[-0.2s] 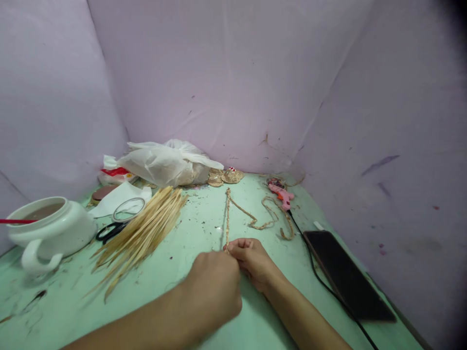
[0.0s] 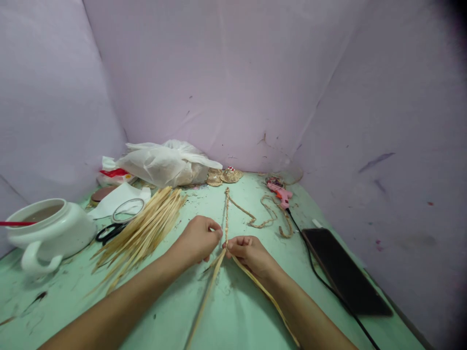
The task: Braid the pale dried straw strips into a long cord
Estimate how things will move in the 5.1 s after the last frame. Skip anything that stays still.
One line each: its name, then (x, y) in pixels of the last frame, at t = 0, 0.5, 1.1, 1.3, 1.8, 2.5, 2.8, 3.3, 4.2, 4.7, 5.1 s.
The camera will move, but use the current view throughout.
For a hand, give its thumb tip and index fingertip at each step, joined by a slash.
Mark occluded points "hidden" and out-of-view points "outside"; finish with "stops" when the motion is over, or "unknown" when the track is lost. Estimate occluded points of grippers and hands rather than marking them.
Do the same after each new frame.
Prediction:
left hand: (222, 236)/(223, 245) (220, 255)/(219, 257) (226, 258)/(232, 261) (228, 256)/(227, 259) (222, 257)/(222, 263) (226, 248)/(223, 258) (232, 254)/(230, 259) (233, 244)/(228, 253) (235, 247)/(231, 255) (225, 256)/(221, 258) (226, 259)/(223, 260)
right hand: (226, 246)/(230, 255) (236, 255)/(231, 257) (231, 273)/(225, 266) (237, 247)/(238, 257) (228, 255)/(227, 260) (225, 253)/(228, 256) (225, 254)/(229, 258) (231, 249)/(233, 254) (232, 251)/(234, 254) (238, 258)/(235, 263) (231, 281)/(227, 275)

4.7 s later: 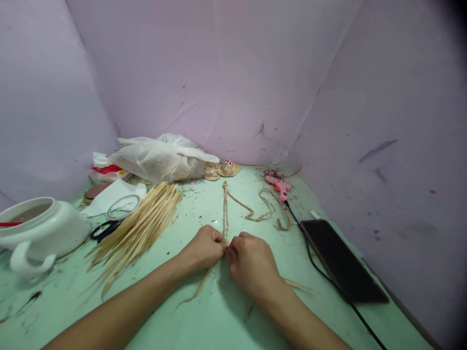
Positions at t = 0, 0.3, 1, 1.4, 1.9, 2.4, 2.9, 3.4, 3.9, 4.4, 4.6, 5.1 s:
left hand: (221, 251)/(217, 253) (223, 253)/(219, 255) (220, 250)/(222, 255) (221, 251)/(223, 257) (215, 251)/(213, 258) (238, 279)/(235, 284) (224, 252)/(221, 258) (219, 254)/(218, 257) (226, 255)/(218, 258) (221, 256)/(215, 261) (216, 259)/(214, 266) (219, 240)/(222, 245)
right hand: (235, 252)/(232, 256) (228, 275)/(224, 268) (230, 238)/(225, 246) (224, 245)/(224, 253) (224, 248)/(228, 259) (223, 247)/(223, 251) (227, 250)/(226, 260) (233, 263)/(232, 269) (229, 249)/(236, 264) (229, 252)/(231, 254) stops

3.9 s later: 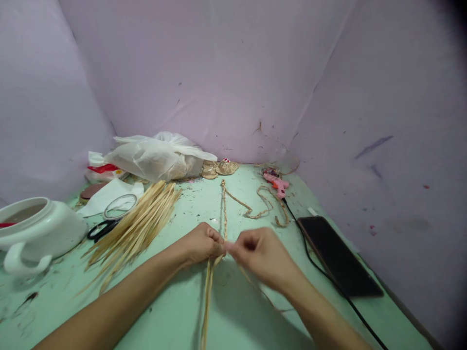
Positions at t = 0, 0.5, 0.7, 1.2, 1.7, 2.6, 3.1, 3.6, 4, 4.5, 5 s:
left hand: (224, 253)/(216, 256) (220, 254)/(213, 259) (214, 257)/(212, 264) (217, 239)/(220, 243) (222, 256)/(220, 260) (220, 259)/(218, 261) (214, 266)/(213, 272) unknown
right hand: (227, 247)/(234, 262) (227, 250)/(229, 252) (227, 253)/(227, 255) (225, 253)/(227, 254) (231, 256)/(227, 258) (222, 247)/(223, 253) (221, 256)/(224, 262) (219, 255)/(222, 262) (214, 254)/(222, 264) (216, 253)/(219, 257) (220, 255)/(221, 263)

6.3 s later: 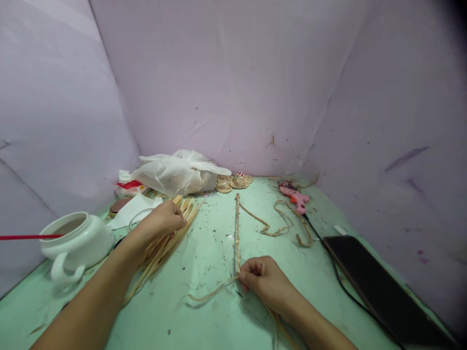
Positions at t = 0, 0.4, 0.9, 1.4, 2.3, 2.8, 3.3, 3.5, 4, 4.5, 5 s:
thin pale straw strip: hidden (184, 252) (198, 228) (174, 256) (184, 260) (177, 291) (185, 284) (187, 286) (193, 294) (190, 295) (197, 315)
wide pale straw strip: hidden (208, 256) (208, 256) (162, 249) hidden hidden hidden hidden hidden hidden hidden
left hand: (184, 225)/(180, 228) (181, 225)/(179, 230) (192, 226)/(191, 227) (175, 224)/(176, 226) (198, 237)/(196, 239) (209, 255)/(205, 257) (219, 258)/(220, 261) (215, 260)/(216, 263) (226, 279)/(228, 284) (230, 270)/(227, 277) (231, 282)/(232, 283)

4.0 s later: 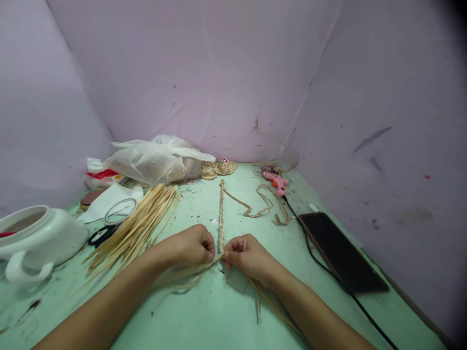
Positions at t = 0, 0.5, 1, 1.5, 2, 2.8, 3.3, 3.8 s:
thin pale straw strip: (174, 277) (171, 279) (178, 296) (181, 300) (188, 303) (185, 299) (184, 311) (182, 314)
left hand: (208, 260)/(210, 264) (212, 251)/(209, 258) (213, 262)/(214, 263) (217, 263)/(216, 265) (220, 265)/(219, 262) (225, 259)/(225, 265) (221, 262)/(219, 267) (224, 261)/(221, 268)
right hand: (226, 258)/(225, 264) (226, 257)/(225, 264) (226, 258)/(225, 265) (226, 257)/(223, 263) (224, 258)/(223, 263) (230, 258)/(229, 259) (236, 277)/(230, 276) (231, 252)/(235, 265)

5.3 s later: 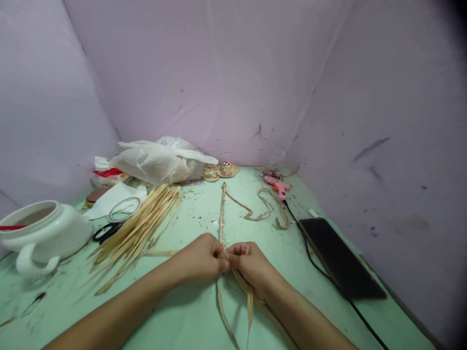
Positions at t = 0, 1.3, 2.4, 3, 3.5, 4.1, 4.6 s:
left hand: (223, 264)/(217, 269) (229, 260)/(223, 265) (226, 265)/(224, 271) (228, 264)/(225, 269) (232, 266)/(224, 272) (219, 269)/(215, 282) (223, 259)/(222, 262)
right hand: (223, 261)/(226, 263) (228, 258)/(228, 262) (240, 271)/(238, 277) (241, 241)/(243, 254) (232, 269)/(228, 274) (226, 260)/(229, 262) (222, 254)/(228, 258)

